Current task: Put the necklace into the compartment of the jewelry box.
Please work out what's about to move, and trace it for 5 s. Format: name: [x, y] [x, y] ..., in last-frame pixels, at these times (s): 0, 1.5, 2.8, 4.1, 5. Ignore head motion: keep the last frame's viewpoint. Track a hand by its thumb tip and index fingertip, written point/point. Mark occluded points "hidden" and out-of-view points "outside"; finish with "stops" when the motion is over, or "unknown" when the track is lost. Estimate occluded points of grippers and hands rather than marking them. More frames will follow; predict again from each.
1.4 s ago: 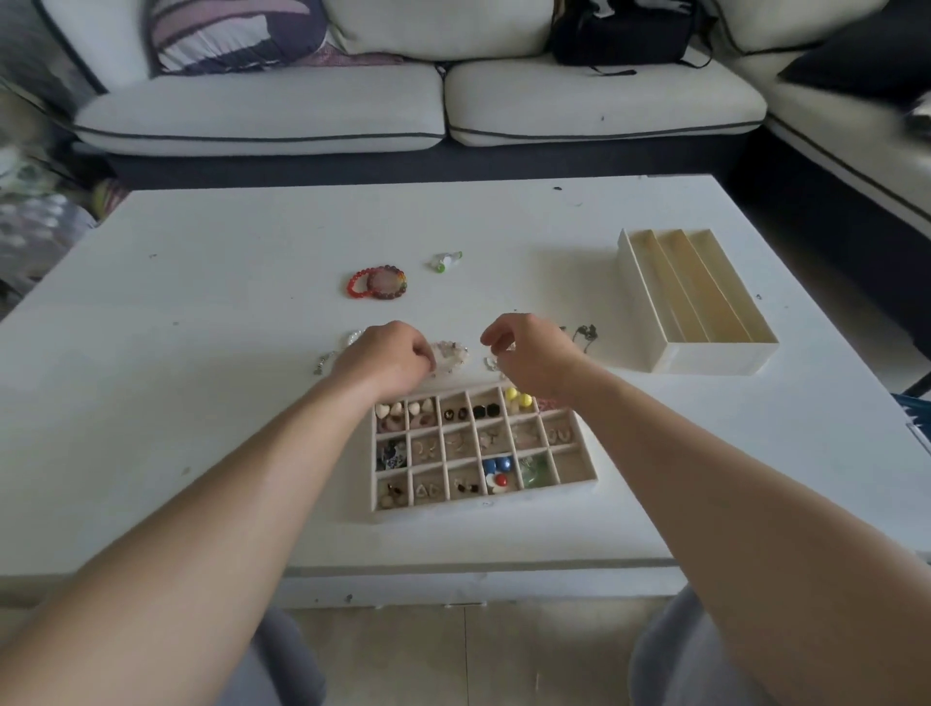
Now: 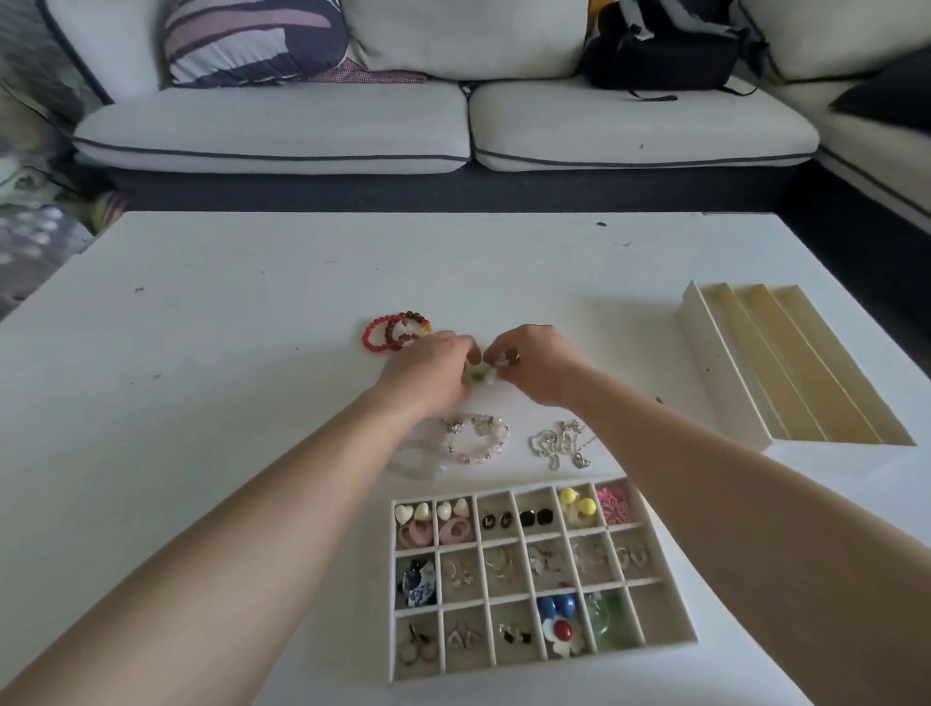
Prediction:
white and green earrings: [483, 373] [566, 439] hidden [697, 657] hidden
left hand: [462, 374]/[475, 357] [531, 427]/[555, 404] [599, 430]/[618, 456] [582, 528]/[608, 540] [579, 524]/[611, 536]
right hand: [499, 367]/[486, 358] [601, 423]/[596, 411] [611, 456]/[617, 446] [660, 604]/[642, 590] [642, 607]/[640, 597]

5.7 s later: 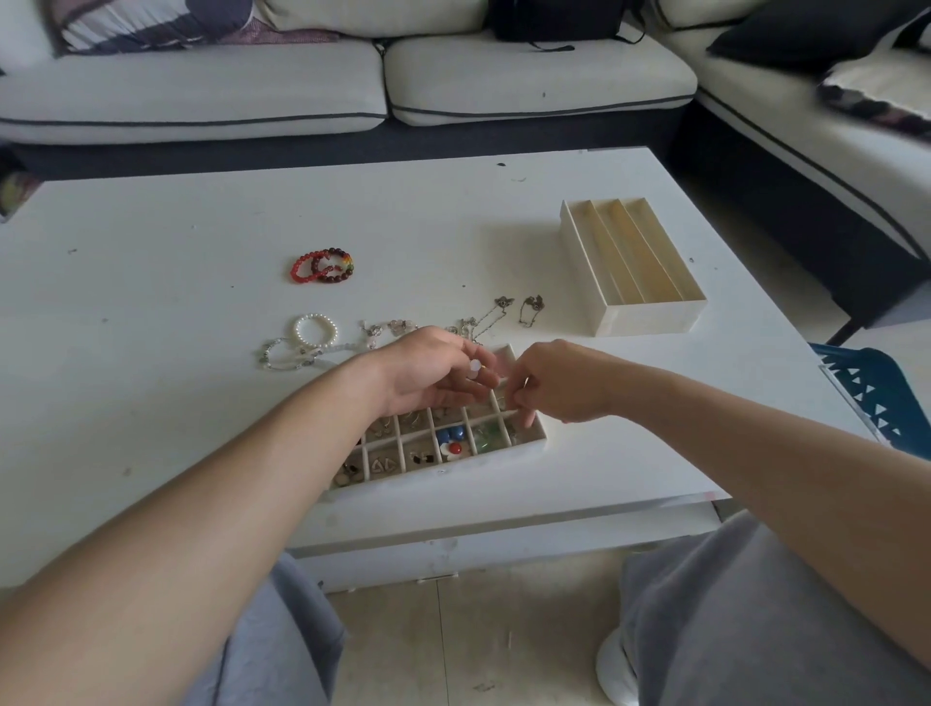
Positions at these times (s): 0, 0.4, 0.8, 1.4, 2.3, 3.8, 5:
white and green earrings: [477, 367] [482, 359] [492, 358] [495, 351] [503, 356] [502, 345] hidden
left hand: [457, 380]/[492, 370] [462, 385]/[505, 356] [485, 376]/[508, 356] [485, 362]/[488, 348] [496, 350]/[503, 319] [488, 343]/[502, 342] [515, 349]/[522, 357]
right hand: [526, 389]/[514, 414] [494, 364]/[492, 351] [492, 369]/[479, 356] [500, 360]/[495, 351] [510, 347]/[497, 340] [505, 330]/[502, 341] [513, 331]/[507, 332]

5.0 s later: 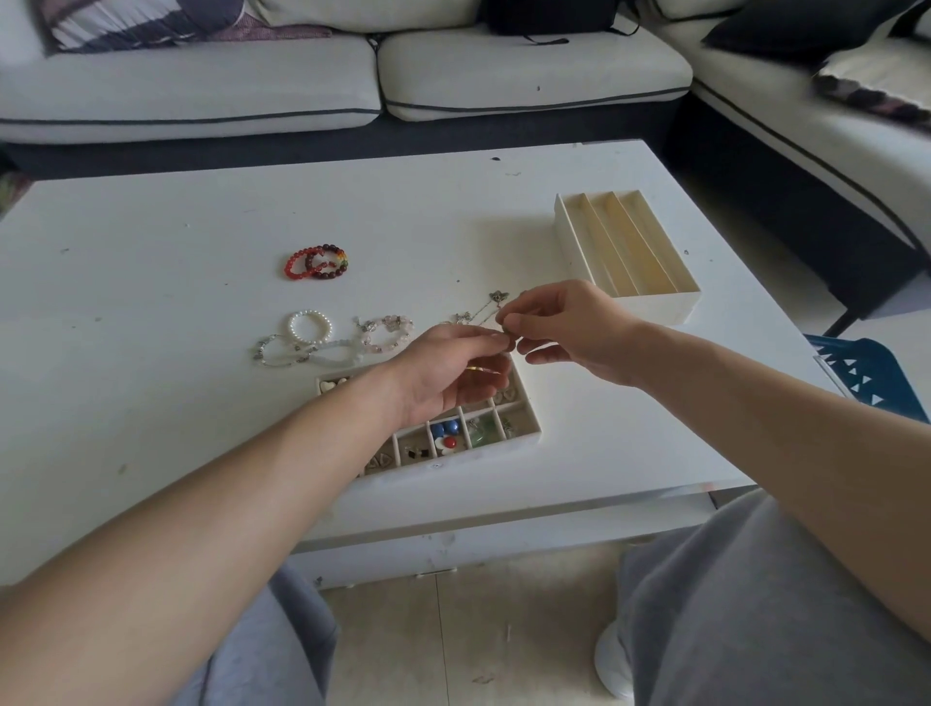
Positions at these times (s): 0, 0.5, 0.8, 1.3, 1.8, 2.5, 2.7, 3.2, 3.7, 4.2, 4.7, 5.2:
white and green earrings: hidden [516, 407] [522, 422] [521, 419] [517, 421] [511, 423] [518, 423] stops
left hand: [508, 343]/[515, 351] [521, 405]/[502, 421] [509, 429]/[503, 422] [511, 425]/[516, 421] [499, 428]/[516, 427] [492, 410]/[511, 415] [494, 421]/[507, 412] [521, 416]/[510, 424] [521, 428]/[511, 436] [505, 432]/[520, 432] [498, 412]/[513, 423] [511, 426]/[510, 430]
right hand: [506, 325]/[500, 325] [519, 387]/[512, 391] [528, 399]/[514, 408] [525, 401]/[514, 408] [515, 409]/[511, 413] [507, 416]/[506, 412] [514, 410]/[510, 413] [511, 393]/[511, 400] [516, 406]/[513, 409] [510, 409]/[515, 406] [511, 410]/[525, 410] [523, 395]/[533, 398]

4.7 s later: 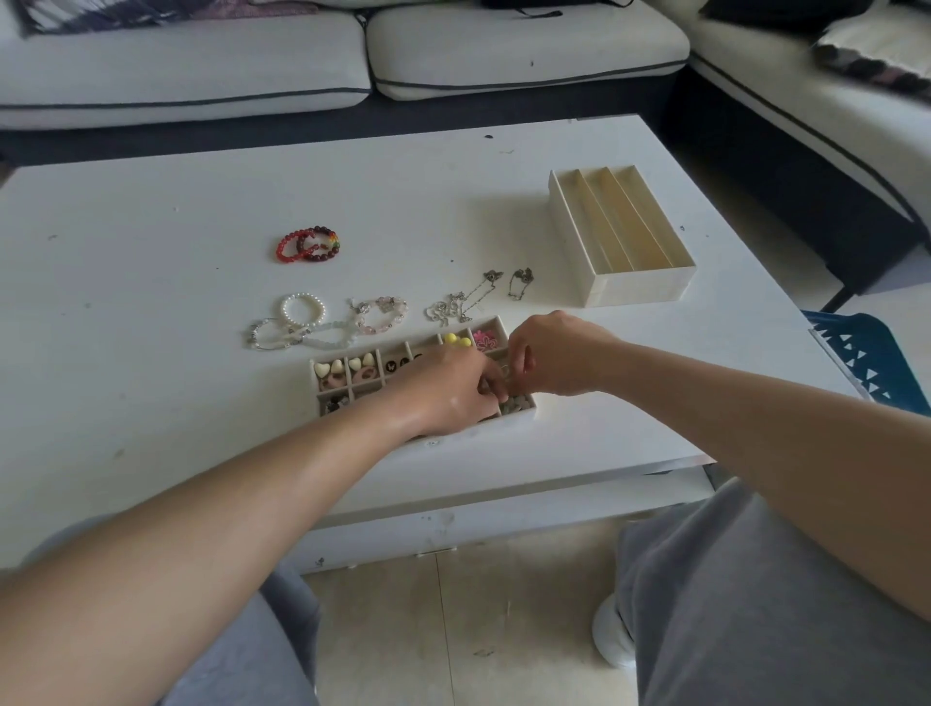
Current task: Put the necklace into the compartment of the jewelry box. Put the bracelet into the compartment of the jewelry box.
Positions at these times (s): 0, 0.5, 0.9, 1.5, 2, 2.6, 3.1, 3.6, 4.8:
white and green earrings: [515, 403] [520, 400] [478, 410] [415, 424] [315, 462] hidden hidden hidden hidden
white grid tray of earrings: [420, 389] [420, 389] [390, 395] [331, 401] [258, 418] [130, 354] [107, 317] stops
cream tray with three long slots: [623, 220] [623, 220] [623, 220] [623, 220] [623, 220] [623, 220] [623, 220] [623, 220] [514, 244]
left hand: [492, 389]/[508, 400] [506, 403]/[505, 407] [470, 422]/[470, 428] [373, 368]/[372, 369] [282, 373]/[271, 362] [89, 428]/[109, 418] [122, 347]/[122, 353] [429, 285]/[435, 286] [426, 214]/[426, 226]
right hand: [506, 387]/[519, 387] [518, 372]/[527, 376] [480, 383]/[489, 390] [415, 347]/[425, 354] [352, 371]/[348, 364] [203, 396]/[189, 408] [193, 343]/[186, 345] [530, 236]/[526, 246] [640, 230]/[598, 229]

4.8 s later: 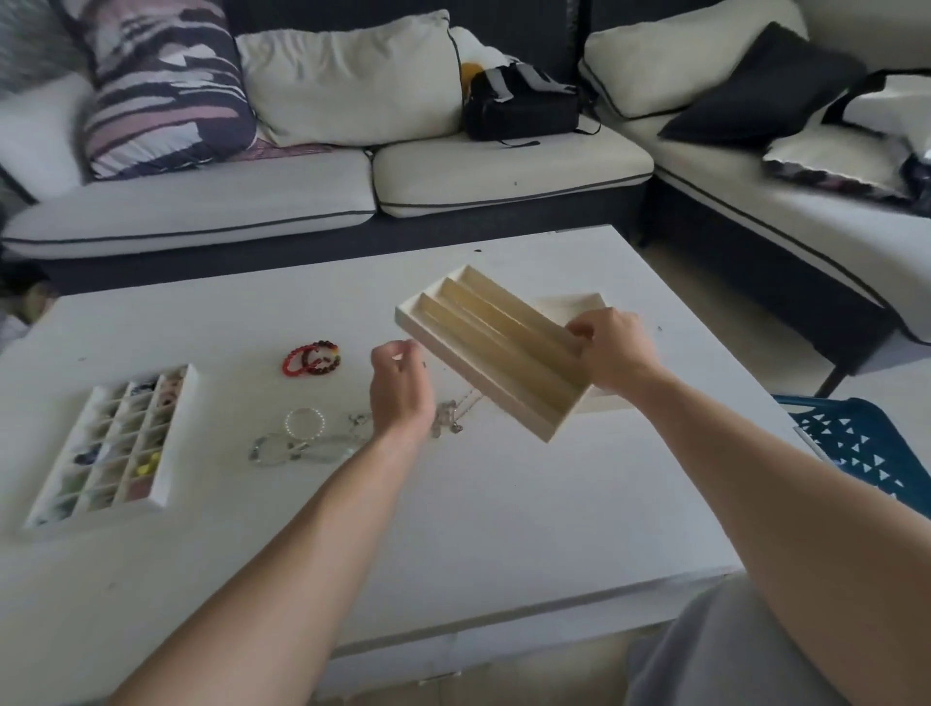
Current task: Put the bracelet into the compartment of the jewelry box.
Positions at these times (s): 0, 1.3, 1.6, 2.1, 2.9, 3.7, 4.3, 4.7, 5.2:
cream tray with three long slots: [498, 351] [374, 553] [372, 556] stops
thin silver chain necklace: [442, 415] [442, 415] [442, 415] [442, 415] [425, 412] [393, 415] [394, 411] [382, 362] [375, 397]
left hand: [407, 342]/[410, 350] [261, 553]/[286, 545] [254, 549]/[285, 547] [355, 478]/[349, 477] [372, 428]/[373, 419] [390, 391]/[388, 389] [388, 390]/[383, 388] [345, 376]/[339, 385] [343, 372]/[354, 414]
right hand: [606, 346]/[569, 343] [457, 501]/[425, 510] [446, 505]/[424, 508] [425, 426]/[418, 441] [421, 390]/[421, 404] [392, 368]/[395, 373] [390, 342]/[388, 360] [410, 328]/[406, 353] [397, 340]/[371, 346]

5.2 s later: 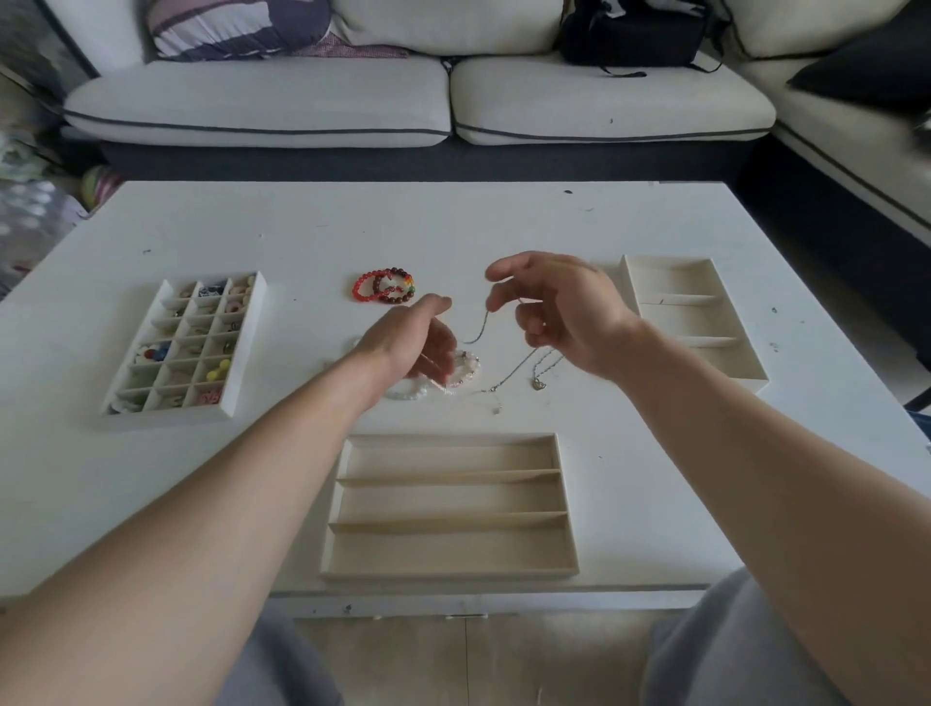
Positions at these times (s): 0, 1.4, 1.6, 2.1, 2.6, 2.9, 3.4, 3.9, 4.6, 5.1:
thin silver chain necklace: [477, 338] [441, 336] [436, 347] [487, 383] [483, 452] [448, 371] [445, 411] [449, 451] [449, 449] [446, 459]
left hand: [449, 305]/[454, 353] [341, 272]/[338, 303] [359, 302]/[358, 327] [468, 293]/[478, 314] [499, 325]/[504, 354] [406, 300]/[410, 320] [367, 398]/[372, 399] [361, 432]/[363, 433] [364, 436]/[372, 436] [356, 450]/[383, 457]
right hand: [520, 277]/[490, 280] [506, 364]/[503, 331] [493, 297]/[500, 273] [516, 273]/[495, 286] [498, 408]/[480, 392] [475, 409]/[496, 437] [516, 423]/[517, 425] [542, 446]/[537, 442] [554, 442]/[538, 435] [547, 436]/[515, 447]

